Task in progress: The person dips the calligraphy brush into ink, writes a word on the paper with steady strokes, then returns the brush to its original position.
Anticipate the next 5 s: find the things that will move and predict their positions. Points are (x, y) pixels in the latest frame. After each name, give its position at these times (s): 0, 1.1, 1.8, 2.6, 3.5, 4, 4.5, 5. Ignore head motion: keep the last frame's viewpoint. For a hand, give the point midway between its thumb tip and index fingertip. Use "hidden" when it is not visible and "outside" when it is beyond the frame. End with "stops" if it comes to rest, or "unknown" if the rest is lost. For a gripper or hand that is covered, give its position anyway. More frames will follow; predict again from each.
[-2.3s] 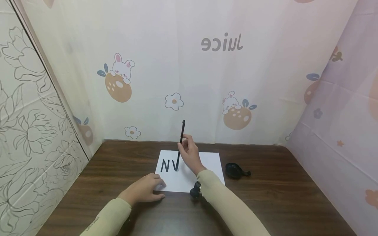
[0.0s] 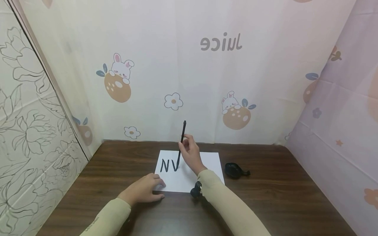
black calligraphy brush: (181, 145) (182, 143) (184, 141) (184, 141) (188, 138) (189, 139) stops
right hand: (186, 140) (187, 139) (189, 138) (189, 137) (194, 134) (195, 135) stops

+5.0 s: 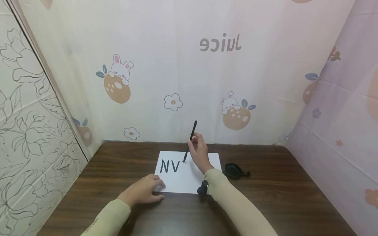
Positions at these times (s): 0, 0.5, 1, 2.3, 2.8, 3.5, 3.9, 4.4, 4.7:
black calligraphy brush: (190, 141) (190, 142) (190, 142) (189, 145) (189, 146) (190, 148) (189, 148) (190, 147) (190, 145)

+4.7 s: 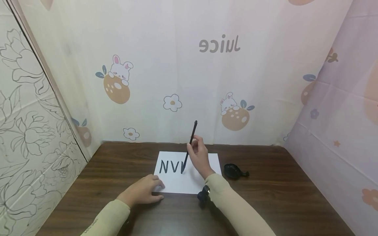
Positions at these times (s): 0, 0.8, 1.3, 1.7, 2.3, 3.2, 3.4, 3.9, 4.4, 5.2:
right hand: (195, 141) (202, 138) (202, 138) (201, 139) (200, 140) (199, 141) stops

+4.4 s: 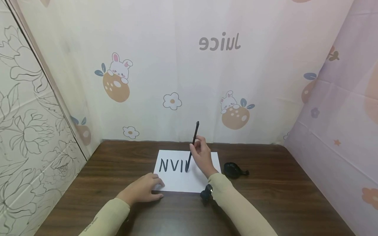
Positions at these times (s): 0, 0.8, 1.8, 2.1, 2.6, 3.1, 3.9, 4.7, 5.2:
black calligraphy brush: (193, 146) (192, 147) (197, 140) (197, 141) (197, 141) stops
right hand: (197, 142) (197, 142) (202, 137) (202, 137) (203, 138) stops

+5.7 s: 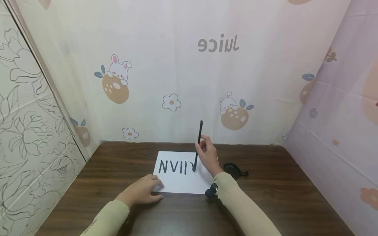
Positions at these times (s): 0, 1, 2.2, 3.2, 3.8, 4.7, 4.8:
black calligraphy brush: (198, 146) (195, 147) (192, 148) (197, 142) (205, 141) stops
right hand: (203, 141) (200, 143) (197, 143) (203, 138) (210, 136) stops

